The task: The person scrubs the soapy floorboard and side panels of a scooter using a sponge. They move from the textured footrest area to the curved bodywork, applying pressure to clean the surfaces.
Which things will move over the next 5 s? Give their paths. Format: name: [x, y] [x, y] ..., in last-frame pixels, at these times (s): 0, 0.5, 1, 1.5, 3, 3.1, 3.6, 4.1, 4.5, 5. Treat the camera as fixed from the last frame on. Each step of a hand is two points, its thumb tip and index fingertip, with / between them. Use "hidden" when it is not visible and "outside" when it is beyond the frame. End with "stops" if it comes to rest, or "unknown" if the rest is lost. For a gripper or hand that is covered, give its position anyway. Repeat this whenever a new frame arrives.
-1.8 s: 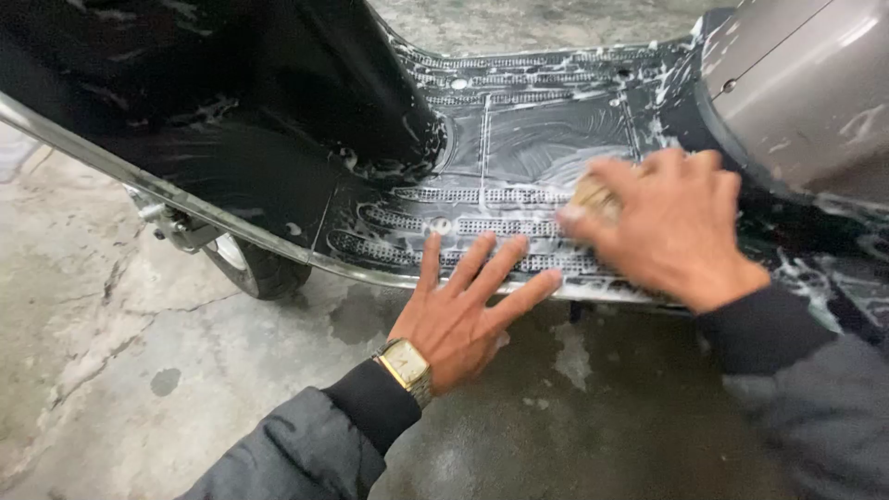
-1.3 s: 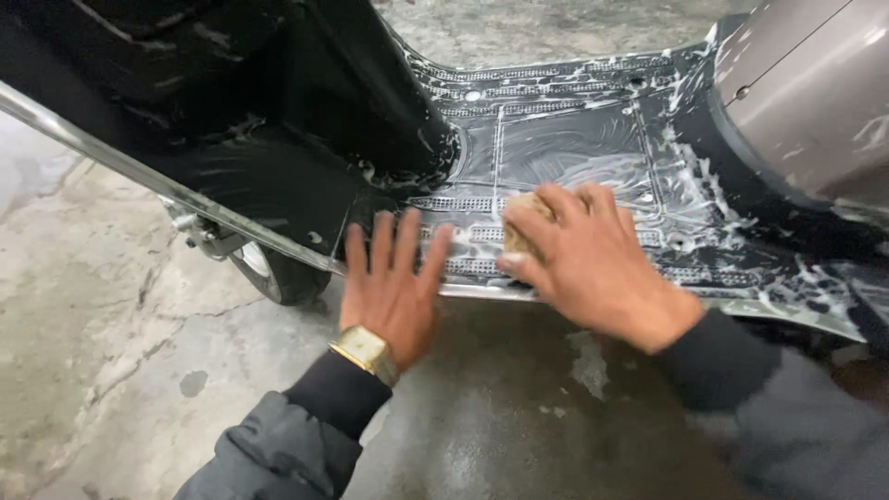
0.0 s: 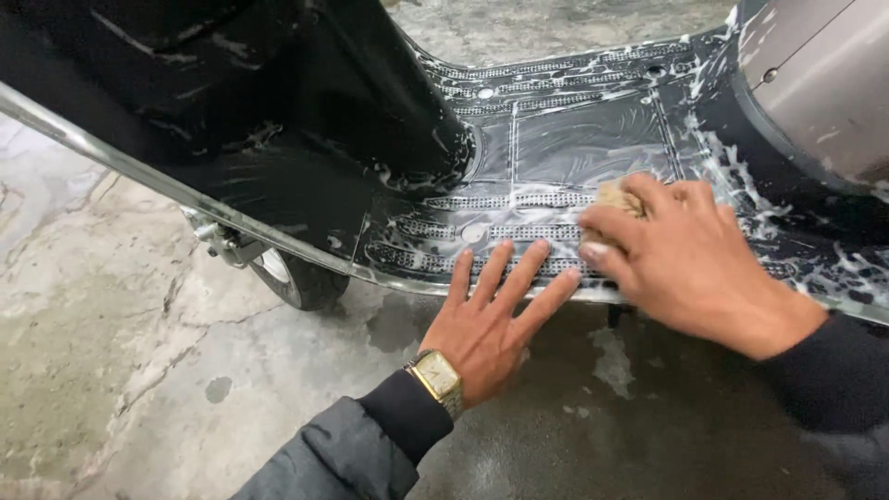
crumpled beige sponge: [615, 212] [634, 203] [665, 179] [625, 150] [583, 145] [543, 192] [622, 199] [668, 191] [618, 215] [618, 219]
left hand: [518, 340]/[572, 276] [516, 332]/[571, 274] [516, 338]/[571, 272] [530, 334]/[572, 255] [498, 307]/[500, 222] [497, 306]/[503, 224] [498, 314]/[505, 228] [505, 305]/[509, 229] [508, 316]/[510, 228] [505, 317]/[508, 227]
right hand: [582, 254]/[579, 221] [589, 236]/[597, 213] [615, 207]/[628, 196] [593, 167]/[596, 150] [566, 177]/[565, 161] [543, 219]/[522, 192] [612, 241]/[603, 211] [644, 219]/[658, 198] [614, 237]/[601, 199] [607, 261]/[601, 239]

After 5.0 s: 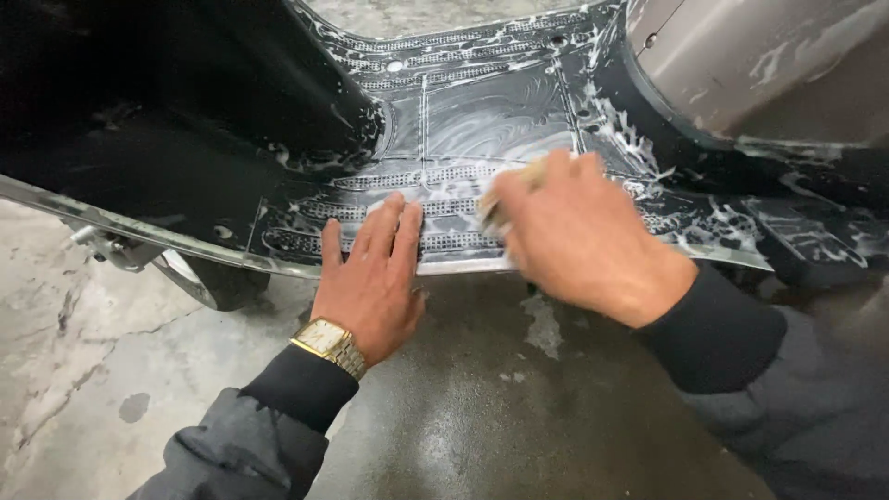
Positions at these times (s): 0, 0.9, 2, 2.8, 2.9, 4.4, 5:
crumpled beige sponge: [515, 192] [619, 210] [552, 153] [496, 198] [470, 204] [449, 184] [478, 151]
left hand: [422, 299]/[414, 207] [418, 301]/[417, 210] [413, 282]/[410, 208] [512, 242]/[486, 174] [490, 241]/[461, 196] [442, 213]/[437, 171] [437, 226]/[398, 167]
right hand: [508, 233]/[503, 212] [624, 231]/[633, 225] [549, 185]/[553, 150] [531, 262]/[540, 158] [540, 284]/[560, 204] [551, 255]/[556, 232] [469, 195]/[463, 158]

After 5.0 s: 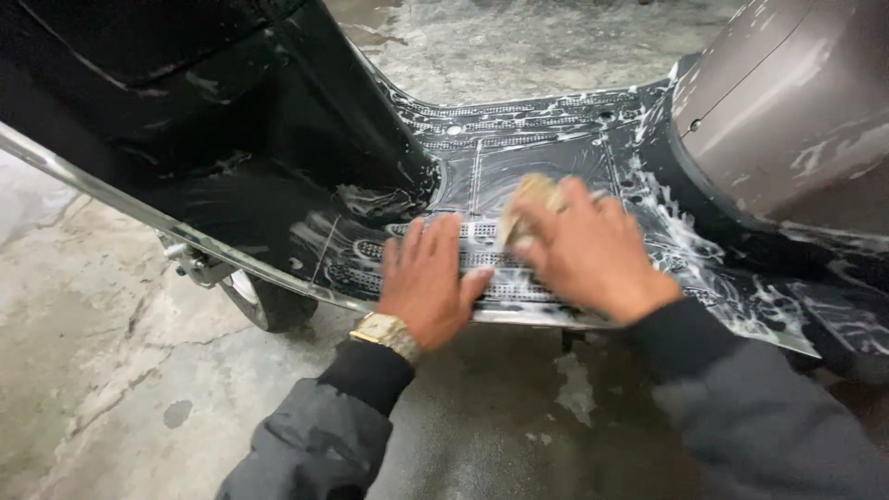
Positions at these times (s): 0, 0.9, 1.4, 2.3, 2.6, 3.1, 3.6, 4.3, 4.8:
crumpled beige sponge: [532, 210] [562, 229] [580, 237] [583, 243] [574, 231] [593, 218] [606, 250] [565, 281] [559, 263]
left hand: [487, 274]/[457, 217] [498, 311]/[453, 248] [503, 317]/[458, 252] [501, 322]/[461, 252] [500, 322]/[460, 253] [497, 327]/[463, 253] [496, 323]/[464, 254] [518, 299]/[489, 244] [529, 308]/[502, 242]
right hand: [520, 248]/[516, 214] [560, 258]/[540, 228] [557, 261]/[559, 243] [555, 265]/[584, 241] [558, 257]/[576, 226] [571, 242]/[603, 210] [597, 264]/[620, 246] [562, 306]/[563, 256] [551, 284]/[549, 249]

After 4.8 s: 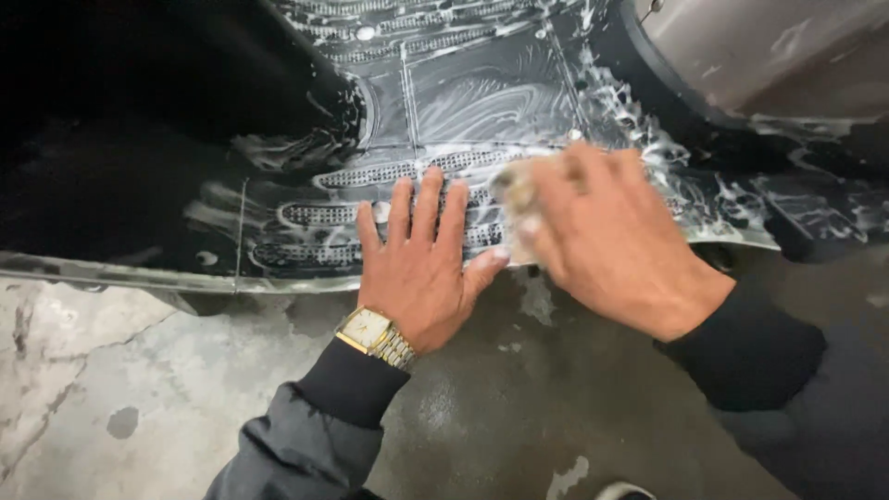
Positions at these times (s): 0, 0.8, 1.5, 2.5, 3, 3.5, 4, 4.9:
crumpled beige sponge: [528, 203] [520, 182] [643, 185] [285, 173] [203, 151] [489, 139] [604, 98] [387, 174]
left hand: [501, 256]/[458, 184] [496, 279]/[453, 178] [499, 284]/[452, 180] [343, 214]/[319, 157] [260, 223]/[272, 142] [500, 170]/[496, 108] [629, 118]/[622, 62] [418, 187]/[399, 158]
right hand: [523, 229]/[515, 187] [517, 215]/[500, 161] [634, 208]/[687, 169] [495, 240]/[497, 170] [488, 260]/[509, 189] [496, 277]/[546, 191] [502, 288]/[544, 194] [506, 273]/[555, 196]

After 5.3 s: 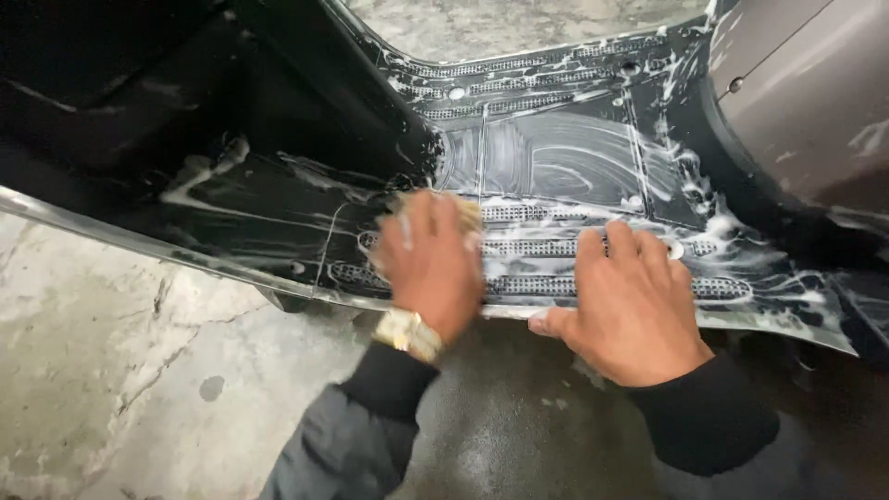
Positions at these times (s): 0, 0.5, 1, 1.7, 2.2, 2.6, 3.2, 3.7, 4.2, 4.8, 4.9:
crumpled beige sponge: [438, 226] [432, 224] [509, 271] [510, 260] [513, 208] [537, 176] [589, 193] [552, 198] [220, 181] [186, 203] [189, 197]
left hand: [467, 241]/[456, 216] [447, 252]/[453, 219] [518, 307]/[524, 255] [513, 245]/[489, 190] [454, 259]/[427, 213] [445, 267]/[426, 233] [487, 282]/[466, 233] [470, 305]/[442, 254] [172, 252]/[139, 195] [59, 289]/[18, 224] [52, 293]/[20, 229]
right hand: [532, 325]/[590, 255] [532, 322]/[588, 268] [536, 325]/[590, 240] [496, 340]/[516, 209] [488, 248]/[485, 213] [536, 189]/[507, 186] [564, 225]/[563, 190] [503, 221]/[515, 199] [227, 233]/[184, 185] [162, 241]/[177, 201] [206, 234]/[178, 191]

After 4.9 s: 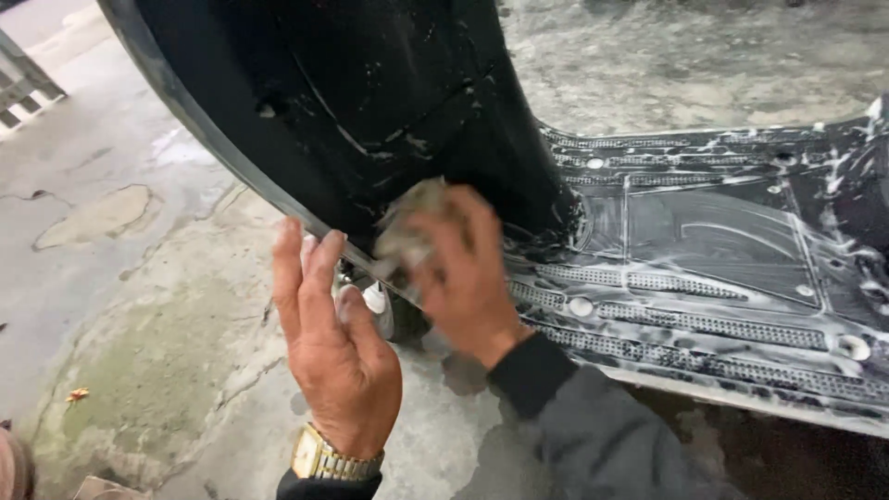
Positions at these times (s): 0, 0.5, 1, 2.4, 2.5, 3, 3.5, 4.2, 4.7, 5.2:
crumpled beige sponge: [414, 226] [486, 194] [569, 252] [820, 327] outside outside [818, 268] [731, 270] [693, 257] [782, 231]
left hand: [337, 292]/[333, 237] [389, 294]/[419, 257] [556, 336]/[540, 288] [693, 368]/[656, 286] [690, 369]/[652, 289] [659, 353]/[635, 288] [657, 351]/[628, 287] [657, 349]/[629, 290] [664, 346]/[606, 269] [657, 353]/[595, 270]
right hand: [415, 260]/[410, 220] [469, 214]/[481, 186] [557, 277]/[552, 253] [789, 350]/[790, 324] [860, 352]/[874, 324] [865, 351]/[885, 317] [801, 285]/[813, 254] [701, 308]/[716, 249] [659, 297]/[660, 257] [745, 260]/[774, 230]

